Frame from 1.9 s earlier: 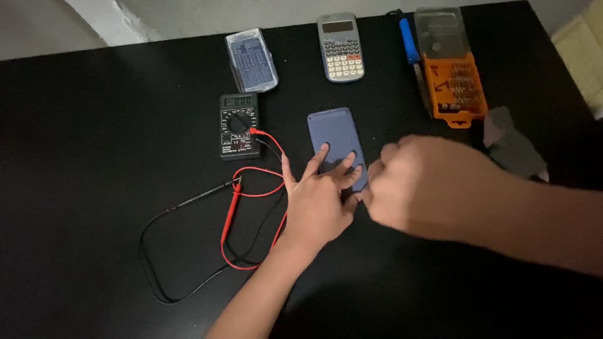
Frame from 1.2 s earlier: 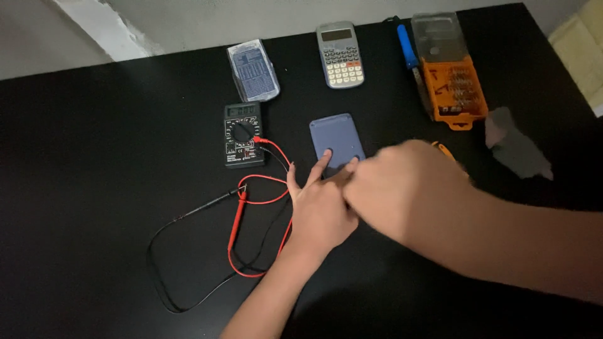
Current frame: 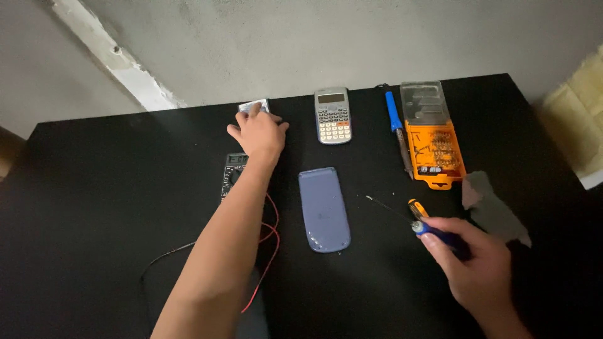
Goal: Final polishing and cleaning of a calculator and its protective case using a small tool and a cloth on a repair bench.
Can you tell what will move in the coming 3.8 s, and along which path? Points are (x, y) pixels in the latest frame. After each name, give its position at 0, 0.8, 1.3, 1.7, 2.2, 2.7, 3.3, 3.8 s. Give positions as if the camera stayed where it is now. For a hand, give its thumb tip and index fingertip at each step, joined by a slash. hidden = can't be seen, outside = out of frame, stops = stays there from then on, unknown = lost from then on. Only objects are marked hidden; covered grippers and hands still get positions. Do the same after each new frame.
left hand: (285, 125)/(281, 123) (283, 123)/(285, 123) (289, 122)/(288, 120) (288, 123)/(285, 121) (288, 123)/(288, 121) (263, 116)/(272, 114) (285, 125)/(284, 123) (282, 124)/(286, 123)

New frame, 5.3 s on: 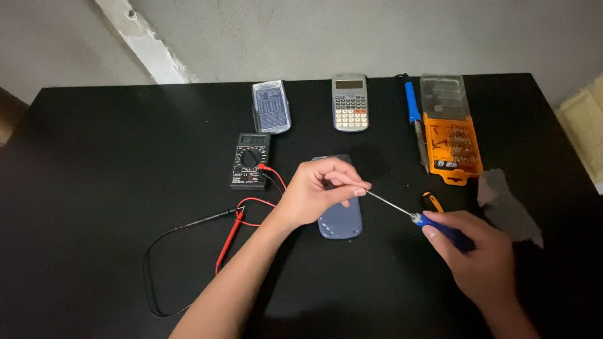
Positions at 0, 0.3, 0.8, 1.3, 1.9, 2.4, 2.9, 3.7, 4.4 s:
blue face-down calculator: (337, 200) (337, 200) (337, 200) (337, 200) (337, 200) (336, 197) (339, 198) (341, 223) (343, 219)
blue and gray screwdriver: (420, 219) (420, 220) (418, 224) (425, 229) (425, 230) (423, 219) (446, 204) (432, 153) (392, 159)
left hand: (362, 193)/(360, 186) (361, 193)/(358, 187) (358, 201)/(357, 196) (370, 201)/(370, 194) (368, 208)/(376, 165) (329, 218)/(346, 206) (350, 218)/(343, 184) (361, 230)/(363, 195) (374, 242)/(366, 193)
right hand: (430, 234)/(424, 213) (431, 233)/(425, 213) (425, 238)/(423, 220) (440, 239)/(432, 221) (436, 241)/(428, 222) (436, 229)/(427, 214) (456, 216)/(452, 197) (457, 136)/(459, 125) (396, 142)/(403, 139)

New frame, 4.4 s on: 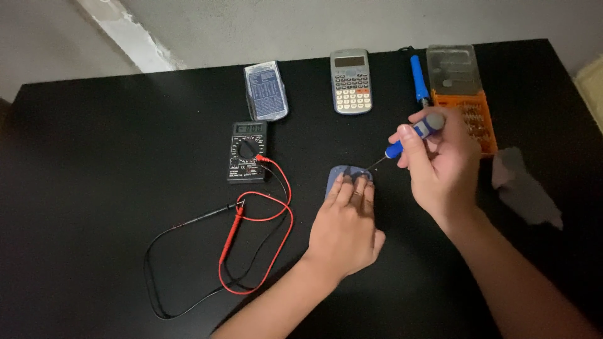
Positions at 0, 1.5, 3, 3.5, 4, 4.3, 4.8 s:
blue and gray screwdriver: (401, 146) (374, 142) (377, 160) (375, 159) stops
right hand: (406, 127)/(413, 123) (380, 131)/(367, 109) (383, 165)/(379, 146) (376, 149)/(399, 153) (374, 148)/(395, 150) (370, 154)/(381, 151) (375, 173)/(388, 164)

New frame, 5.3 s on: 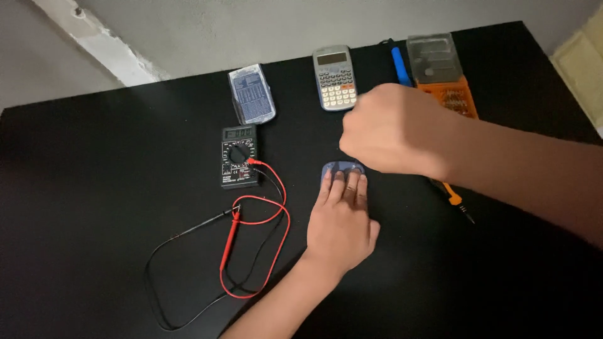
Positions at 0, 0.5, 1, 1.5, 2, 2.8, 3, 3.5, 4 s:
blue and gray screwdriver: (361, 154) (360, 158) (357, 156) (364, 153) (357, 154) (355, 135) (354, 129) (348, 138) (360, 140)
right hand: (359, 138)/(385, 137) (361, 153)/(370, 142) (356, 140)/(367, 143) (367, 146)/(369, 143) (343, 146)/(374, 143) (345, 145)/(355, 134) (359, 121)/(353, 120) (342, 135)/(333, 111) (347, 126)/(348, 118)

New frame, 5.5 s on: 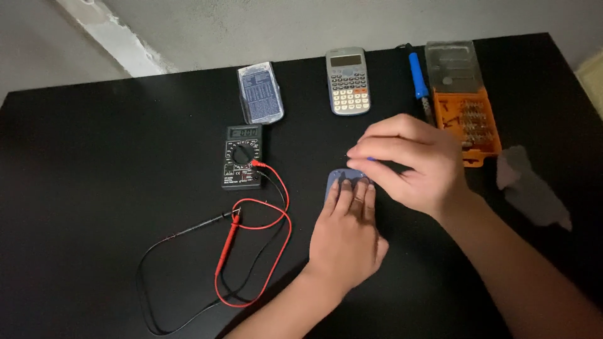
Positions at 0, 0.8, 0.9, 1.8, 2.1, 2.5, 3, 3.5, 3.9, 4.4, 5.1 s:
blue and gray screwdriver: (371, 159) (370, 154) (367, 158) (375, 157) (378, 156) (371, 158) (375, 156) (379, 151) (382, 150) (369, 149) (365, 154)
right hand: (348, 154)/(351, 151) (384, 150)/(355, 135) (370, 153)/(351, 132) (353, 159)/(358, 139) (369, 135)/(373, 130) (366, 147)/(362, 141) (372, 141)/(362, 131) (355, 155)/(358, 134) (366, 136)/(371, 120) (382, 145)/(351, 125) (361, 162)/(346, 138)

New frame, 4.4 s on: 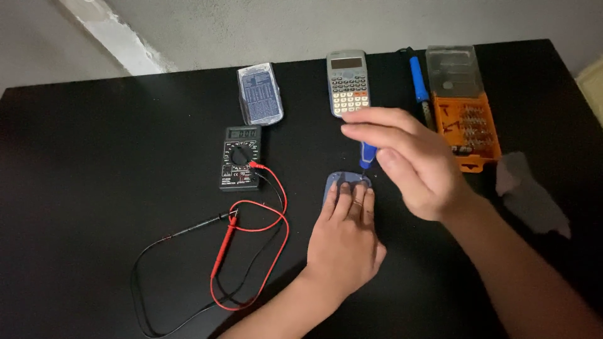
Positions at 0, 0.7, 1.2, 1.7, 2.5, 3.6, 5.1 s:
blue and gray screwdriver: (368, 153) (364, 157) (369, 160) (361, 145) (386, 143) (373, 164) (385, 150)
right hand: (382, 149)/(350, 128) (360, 165)/(346, 141) (355, 173)/(360, 147) (348, 165)/(337, 115) (390, 155)/(381, 125) (374, 167)/(384, 160) (385, 136)/(387, 123)

